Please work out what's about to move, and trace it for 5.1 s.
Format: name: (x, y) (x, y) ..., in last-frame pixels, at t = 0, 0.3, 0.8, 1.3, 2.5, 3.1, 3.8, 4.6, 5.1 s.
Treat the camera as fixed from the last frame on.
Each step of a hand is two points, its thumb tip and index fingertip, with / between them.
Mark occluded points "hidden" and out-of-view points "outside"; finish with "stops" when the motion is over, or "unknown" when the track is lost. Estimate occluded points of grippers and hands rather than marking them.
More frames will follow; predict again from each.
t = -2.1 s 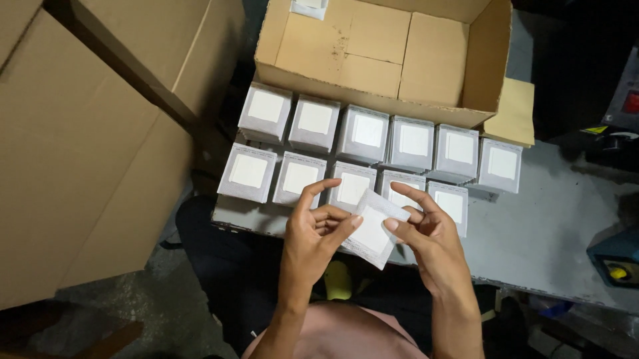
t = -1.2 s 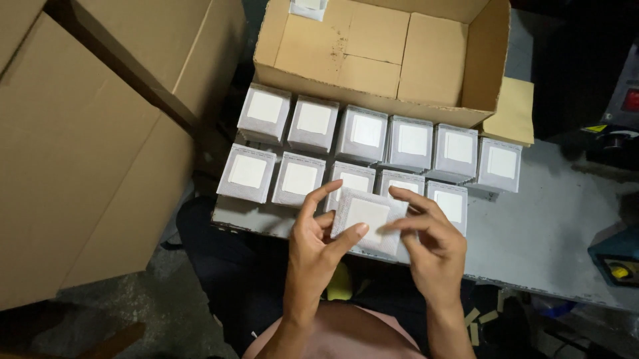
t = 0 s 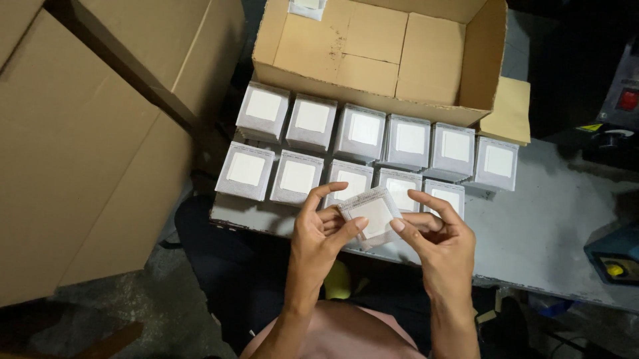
white tea bag sachet with square tag: (372, 217) (380, 217) (388, 218) (393, 216) (460, 203) (452, 206) stops
left hand: (367, 222)/(346, 185) (374, 232)/(356, 191) (378, 239)/(360, 199) (380, 236)/(360, 196) (386, 235)/(382, 207) (403, 247)/(404, 215) (405, 248)/(406, 217) (404, 247)/(406, 217) (356, 192)/(355, 169)
right hand: (394, 223)/(410, 194) (399, 221)/(418, 194) (400, 223)/(423, 197) (402, 225)/(422, 192) (471, 213)/(497, 193) (468, 212)/(477, 201) (462, 214)/(473, 206) (470, 215)/(479, 207) (455, 182)/(462, 170)

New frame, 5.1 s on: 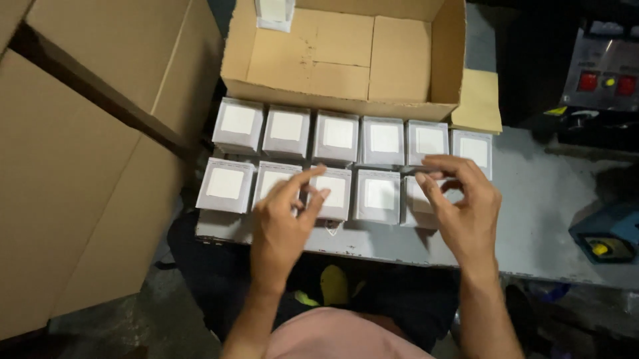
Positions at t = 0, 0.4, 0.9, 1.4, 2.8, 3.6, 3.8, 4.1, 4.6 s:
white tea bag sachet with square tag: (274, 11) (274, 11) (274, 11) (267, 8) (347, 194) (345, 234) (340, 233) (335, 232) (344, 217)
left hand: (325, 194)/(323, 172) (278, 62)/(278, 40) (265, 34)/(266, 12) (265, 31)/(266, 15) (321, 199)/(319, 194) (327, 214)/(326, 202) (322, 214)/(325, 220) (323, 212)/(324, 222) (342, 228)/(326, 230)
right hand: (420, 175)/(425, 163) (374, 71)/(369, 53) (313, 11)/outside (275, 3)/outside (357, 192)/(358, 181) (346, 212)/(362, 228) (348, 212)/(345, 207) (354, 206)/(346, 225) (360, 205)/(358, 207)

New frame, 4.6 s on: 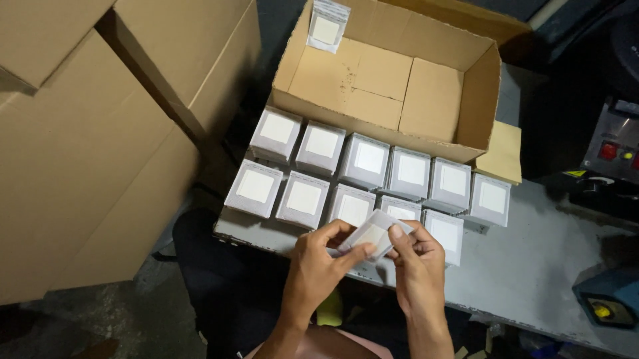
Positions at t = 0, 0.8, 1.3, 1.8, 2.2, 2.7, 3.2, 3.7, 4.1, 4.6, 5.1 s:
white tea bag sachet with square tag: (374, 237) (375, 240) (379, 243) (375, 236) (380, 238) (376, 238) (377, 233) (392, 255) (391, 243) (381, 254) (469, 229)
left hand: (375, 247)/(357, 247) (364, 243)/(361, 241) (374, 252)/(366, 232) (371, 251)/(352, 204) (364, 241)/(355, 211) (367, 246)/(343, 207) (371, 252)/(349, 207) (377, 269)/(372, 233) (376, 257)/(366, 229) (360, 224)/(375, 231) (389, 245)/(394, 230)
right hand: (393, 228)/(389, 230) (395, 232)/(409, 212) (406, 231)/(421, 215) (394, 238)/(406, 221) (396, 238)/(412, 218) (385, 246)/(403, 216) (386, 243)/(405, 213) (400, 238)/(397, 237) (398, 242)/(395, 236) (387, 253)/(385, 255) (484, 235)/(492, 226)

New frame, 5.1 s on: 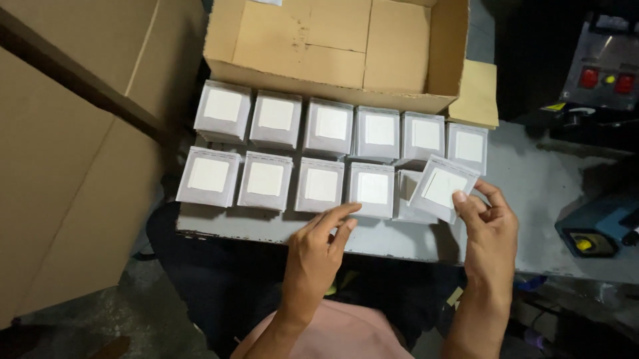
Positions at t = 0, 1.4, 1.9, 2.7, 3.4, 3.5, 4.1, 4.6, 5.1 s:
white tea bag sachet with square tag: (443, 188) (421, 197) stops
white tea bag sachet with square tag: (268, 2) (268, 2) (268, 2) (268, 2) outside outside outside (325, 151) (352, 212)
left hand: (354, 222)/(358, 205) (358, 233)/(369, 209) (339, 212)/(345, 192) outside outside outside outside (286, 154)/(289, 160) (331, 240)/(325, 209)
right hand: (459, 193)/(468, 181) (417, 209)/(424, 188) (438, 191)/(442, 174) outside outside outside outside (354, 142)/(351, 144) (366, 203)/(367, 206)

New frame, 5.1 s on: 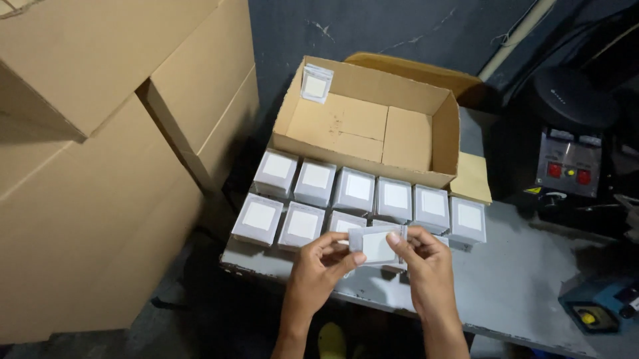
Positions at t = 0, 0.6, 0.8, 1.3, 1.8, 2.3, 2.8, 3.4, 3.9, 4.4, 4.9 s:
white tea bag sachet with square tag: (378, 245) (377, 263) (374, 257) (368, 244) (355, 236) (366, 233) (367, 239) (378, 245) (386, 256) (385, 260) (376, 255)
left hand: (365, 258)/(358, 240) (371, 246)/(366, 257) (371, 240)/(365, 243) (361, 229)/(359, 241) (348, 223)/(350, 226) (357, 236)/(354, 230) (370, 248)/(351, 223) (373, 245)/(372, 241) (375, 252)/(378, 252) (370, 240)/(378, 256) (356, 231)/(363, 251)
right hand: (391, 237)/(390, 240) (384, 248)/(382, 247) (383, 242)/(384, 255) (377, 234)/(379, 221) (373, 238)/(376, 223) (393, 234)/(405, 223) (390, 242)/(400, 228) (392, 242)/(403, 226) (391, 243)/(401, 222) (402, 237)/(397, 224) (384, 259)/(387, 250)

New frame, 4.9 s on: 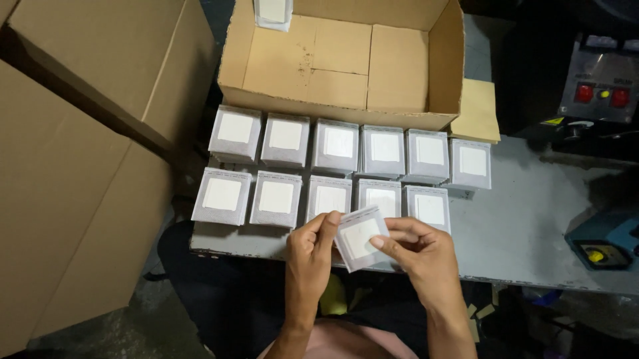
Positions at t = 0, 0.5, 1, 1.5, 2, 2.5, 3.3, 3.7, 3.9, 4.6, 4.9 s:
white tea bag sachet with square tag: (363, 238) (396, 223) (466, 214) (439, 211) (435, 210) stops
left hand: (336, 214)/(348, 233) (386, 251)/(374, 227) (393, 242)/(394, 240) (424, 256)/(415, 222) (427, 257)/(412, 219) (404, 243)/(399, 217) (385, 235)/(380, 208) (385, 234)/(382, 206) (389, 237)/(386, 212) (312, 226)/(305, 206) (263, 188)/(250, 148)
right hand: (374, 239)/(377, 225) (406, 237)/(420, 205) (486, 221)/(500, 205) (454, 217)/(469, 202) (448, 218)/(462, 206) (457, 218)/(467, 210) (441, 225)/(451, 209) (423, 231)/(433, 210) (436, 226)/(445, 208) (337, 222)/(339, 200) (366, 165)/(356, 145)

